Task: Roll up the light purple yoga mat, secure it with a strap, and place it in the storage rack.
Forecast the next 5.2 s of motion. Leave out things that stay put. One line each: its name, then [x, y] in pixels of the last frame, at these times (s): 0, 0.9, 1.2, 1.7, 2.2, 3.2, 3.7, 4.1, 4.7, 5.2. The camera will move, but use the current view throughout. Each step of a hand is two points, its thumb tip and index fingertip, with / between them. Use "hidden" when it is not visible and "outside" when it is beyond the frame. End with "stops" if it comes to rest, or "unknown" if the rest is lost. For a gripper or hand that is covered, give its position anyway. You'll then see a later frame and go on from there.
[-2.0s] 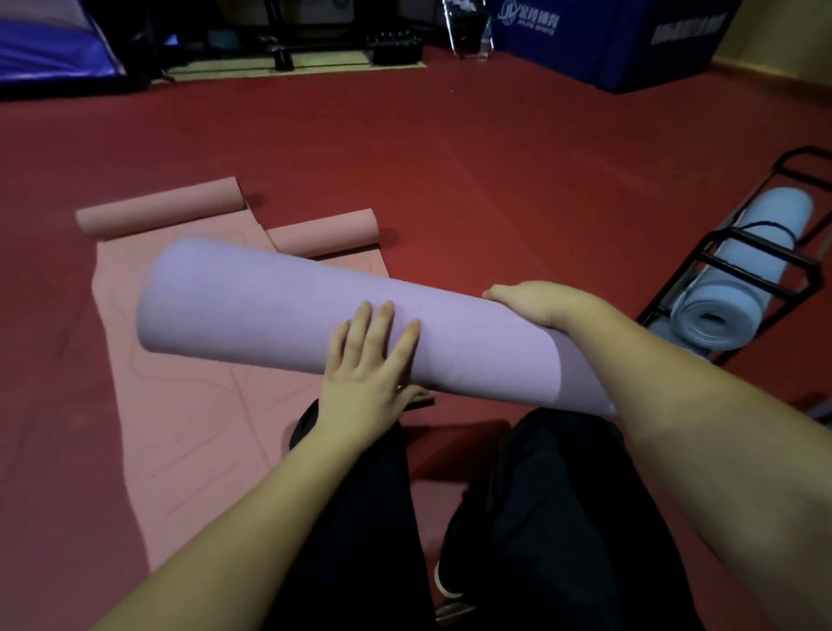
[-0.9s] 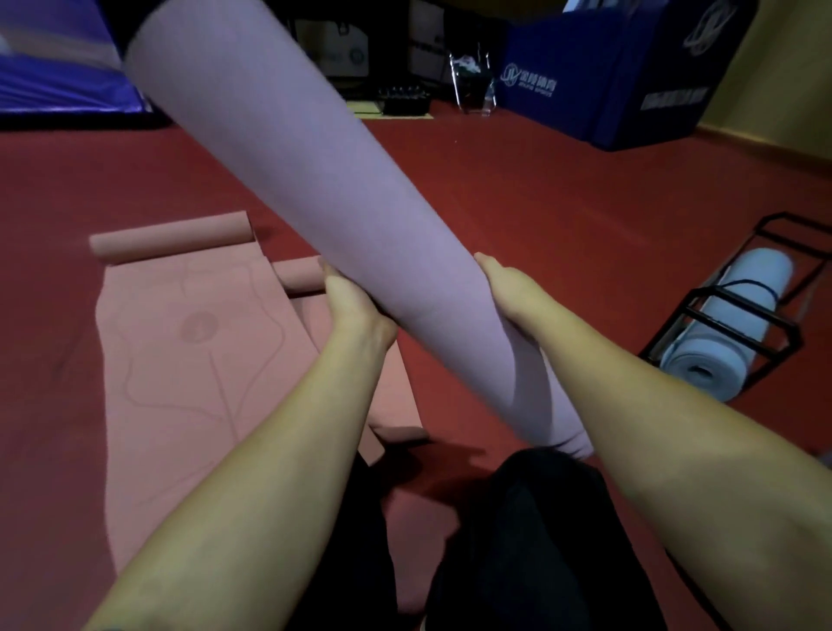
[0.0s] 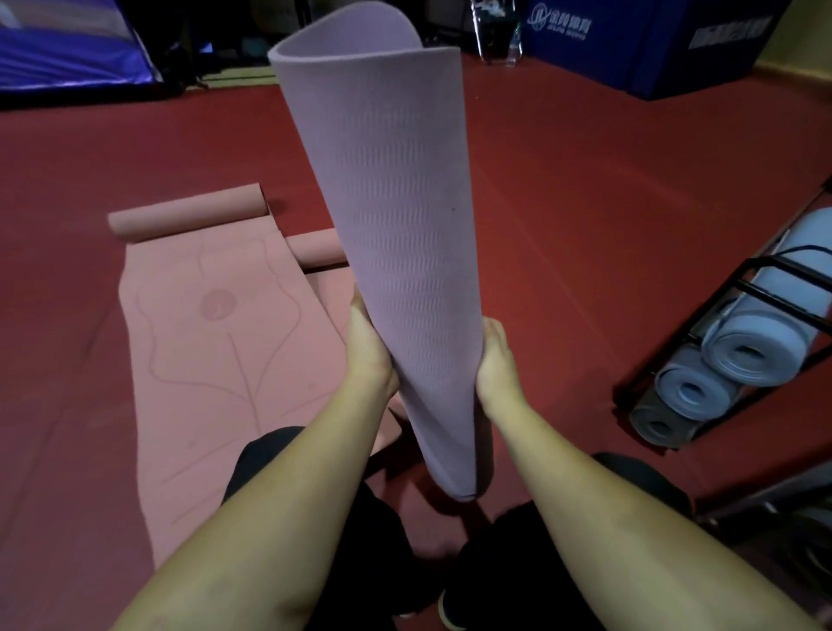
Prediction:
light purple yoga mat: [410, 286] [435, 380] [429, 390] [421, 398] [425, 393] [421, 420] [424, 424] [419, 422] [432, 418] [508, 400]
left hand: [377, 282]/[405, 290] [374, 297]/[413, 300] [374, 293]/[401, 294] [363, 300]/[403, 300] [359, 278]/[382, 264] [378, 329]/[386, 305] [395, 327]/[401, 324] [395, 340]/[393, 329] [405, 341]/[407, 329] [541, 337]/[521, 310]
right hand: [485, 324]/[468, 324] [473, 368]/[457, 365] [477, 291]/[449, 296] [472, 306]/[449, 306] [468, 264]/[441, 268] [443, 303]/[427, 311] [437, 319]/[431, 323] [435, 332]/[428, 338] [448, 326]/[445, 336] [538, 329]/[532, 324]

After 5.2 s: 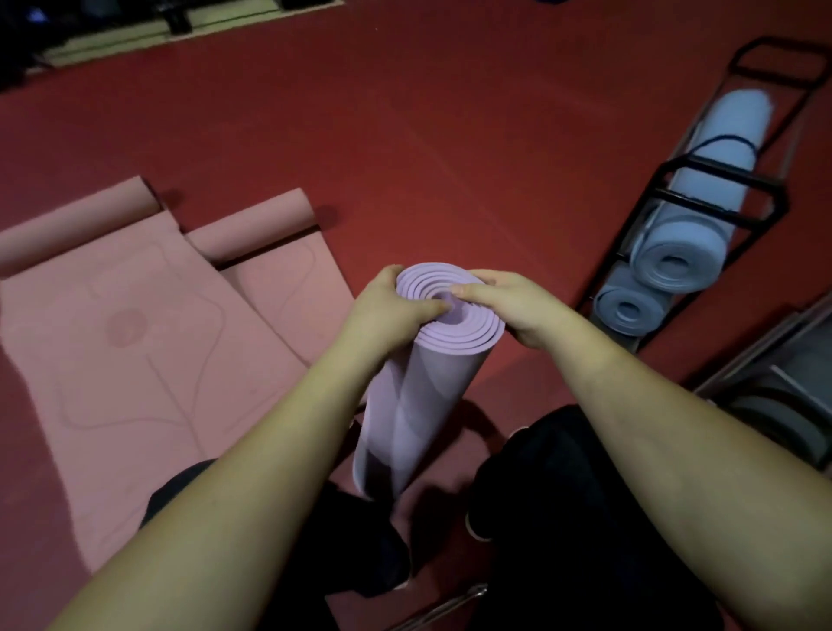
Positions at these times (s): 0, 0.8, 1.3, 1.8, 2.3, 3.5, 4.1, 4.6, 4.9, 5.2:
light purple yoga mat: [426, 384] [581, 358] [589, 370] [554, 348] [423, 389] [298, 420] [302, 420] [327, 424] [326, 412] [334, 393]
black elastic strap: hidden hidden hidden [623, 447] [456, 274] [277, 363] [269, 386] [323, 439] [326, 421] [339, 414]
left hand: [445, 307]/[419, 279] [625, 318]/[620, 300] [636, 334]/[634, 323] [597, 310]/[605, 290] [431, 330]/[434, 292] [247, 345]/[235, 306] [190, 343]/[232, 342] [241, 387]/[263, 364] [230, 358]/[286, 349] [248, 357]/[283, 356]

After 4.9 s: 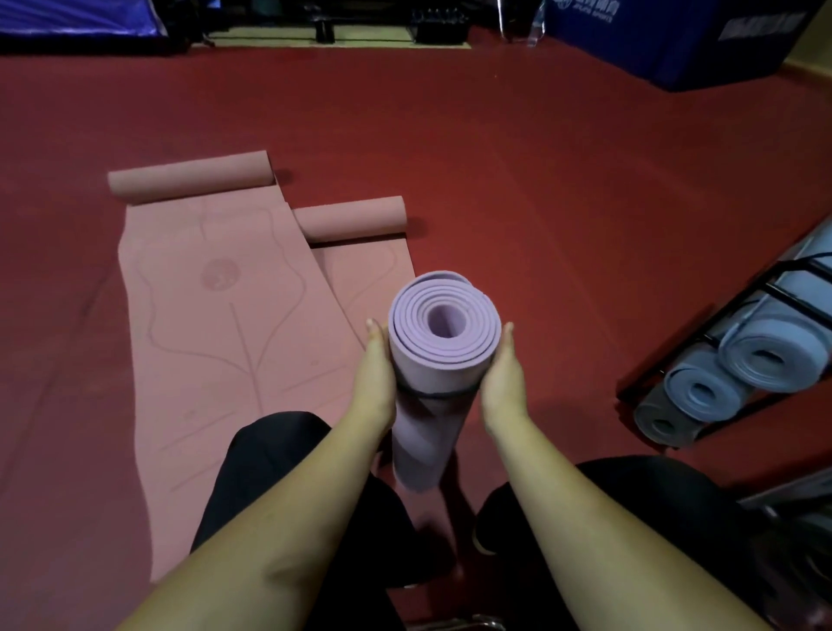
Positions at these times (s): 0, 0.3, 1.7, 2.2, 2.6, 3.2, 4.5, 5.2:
light purple yoga mat: [437, 388] [434, 375] [434, 310] [437, 312] [476, 291] [543, 393] outside outside
black elastic strap: [434, 396] [434, 395] [433, 356] [437, 361] [477, 285] [597, 373] outside outside
left hand: [375, 316]/[419, 324] [379, 322]/[398, 331] [402, 323]/[408, 320] [395, 336]/[424, 354] [447, 292]/[443, 304] [542, 367]/[541, 357] outside/[761, 501] outside
right hand: [505, 323]/[477, 319] [490, 355]/[483, 348] [458, 328]/[451, 326] [472, 351]/[450, 358] [524, 312]/[479, 316] [576, 393]/[550, 416] [816, 519]/[757, 513] outside

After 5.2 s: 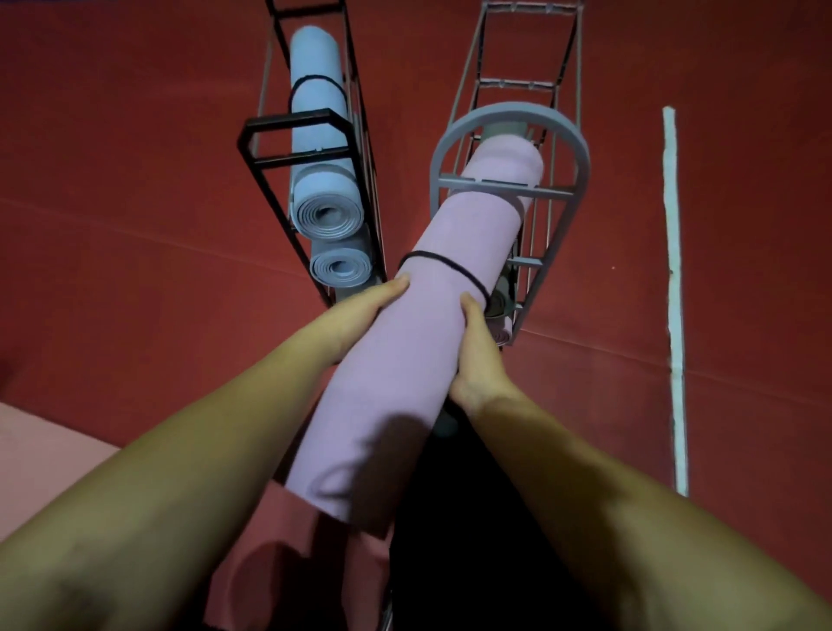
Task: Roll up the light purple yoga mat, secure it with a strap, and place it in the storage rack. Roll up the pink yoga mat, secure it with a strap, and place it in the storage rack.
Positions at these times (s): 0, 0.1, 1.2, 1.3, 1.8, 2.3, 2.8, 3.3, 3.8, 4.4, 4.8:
light purple yoga mat: [429, 306] [443, 294] [493, 201] [494, 201] [504, 175] [518, 133] [491, 145] hidden hidden hidden hidden
black elastic strap: [450, 264] [460, 249] [495, 155] [497, 153] [508, 134] [524, 92] [492, 104] hidden hidden hidden hidden
pink yoga mat with line markings: [46, 462] [46, 462] [46, 462] [46, 462] [46, 462] [46, 462] [46, 462] [46, 462] [46, 462] outside outside
left hand: [405, 286]/[424, 302] [422, 271]/[431, 290] [475, 242]/[447, 258] [474, 244]/[446, 276] [488, 255]/[470, 274] [498, 204]/[487, 222] [406, 273]/[410, 292] outside outside outside outside
right hand: [447, 293]/[433, 311] [469, 282]/[451, 292] [511, 233]/[508, 249] [513, 233]/[509, 250] [511, 271]/[498, 276] [519, 221]/[510, 227] [470, 307]/[464, 312] outside outside outside outside

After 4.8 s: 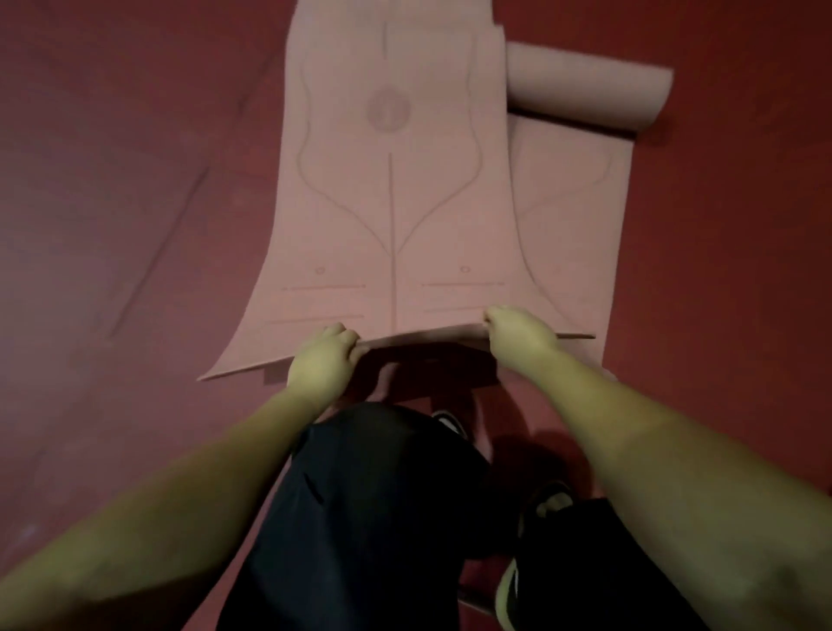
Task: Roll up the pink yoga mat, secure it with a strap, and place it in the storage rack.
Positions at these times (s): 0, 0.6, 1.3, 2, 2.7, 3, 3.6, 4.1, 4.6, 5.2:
pink yoga mat with line markings: [390, 176] [408, 160] [400, 323] [403, 322] [402, 316] [409, 314] [402, 310] [392, 306] [392, 308] [397, 310]
left hand: [362, 346]/[350, 353] [411, 363]/[370, 381] [435, 536]/[385, 543] [435, 518]/[392, 506] [413, 493]/[386, 463] [359, 515]/[373, 446] [378, 477]/[362, 474] [406, 553]/[358, 560] [393, 464]/[365, 481] [393, 525]/[346, 537]
right hand: [493, 326]/[488, 326] [693, 361]/[688, 367] [608, 491]/[612, 479] [621, 523]/[663, 527] [634, 472]/[634, 471] [617, 501]/[622, 495] [578, 482]/[590, 461] [561, 469]/[584, 445] [604, 544]/[655, 527] [585, 435]/[594, 438]

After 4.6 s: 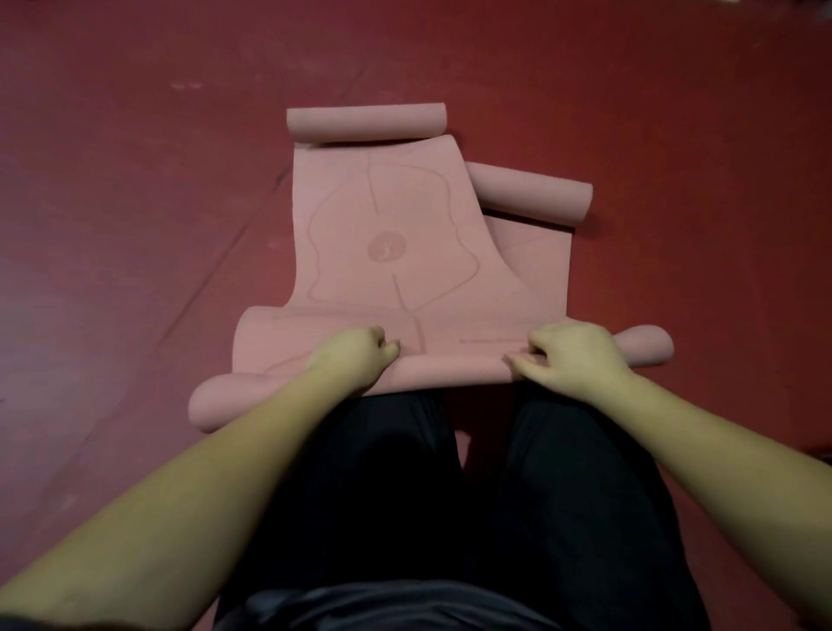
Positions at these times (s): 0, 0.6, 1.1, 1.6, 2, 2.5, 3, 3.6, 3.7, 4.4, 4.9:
pink yoga mat with line markings: [393, 267] [398, 269] [400, 261] [402, 262] [398, 263] [402, 273] [406, 276] [403, 275] [401, 273] [402, 283] [399, 286]
left hand: [393, 340]/[376, 354] [393, 363]/[364, 381] [378, 339]/[369, 343] [381, 338]/[371, 359] [392, 357]/[362, 376] [385, 342]/[370, 359] [385, 335]/[369, 358] [378, 338]/[359, 368] [381, 318]/[361, 345] [380, 338]/[377, 355] [396, 346]/[367, 362]
right hand: [512, 357]/[546, 362] [509, 325]/[521, 341] [507, 340]/[522, 343] [511, 333]/[534, 353] [511, 315]/[534, 331] [510, 334]/[520, 339] [504, 344]/[533, 348] [498, 313]/[521, 323] [500, 310]/[527, 316] [507, 341]/[534, 352] [498, 310]/[521, 321]

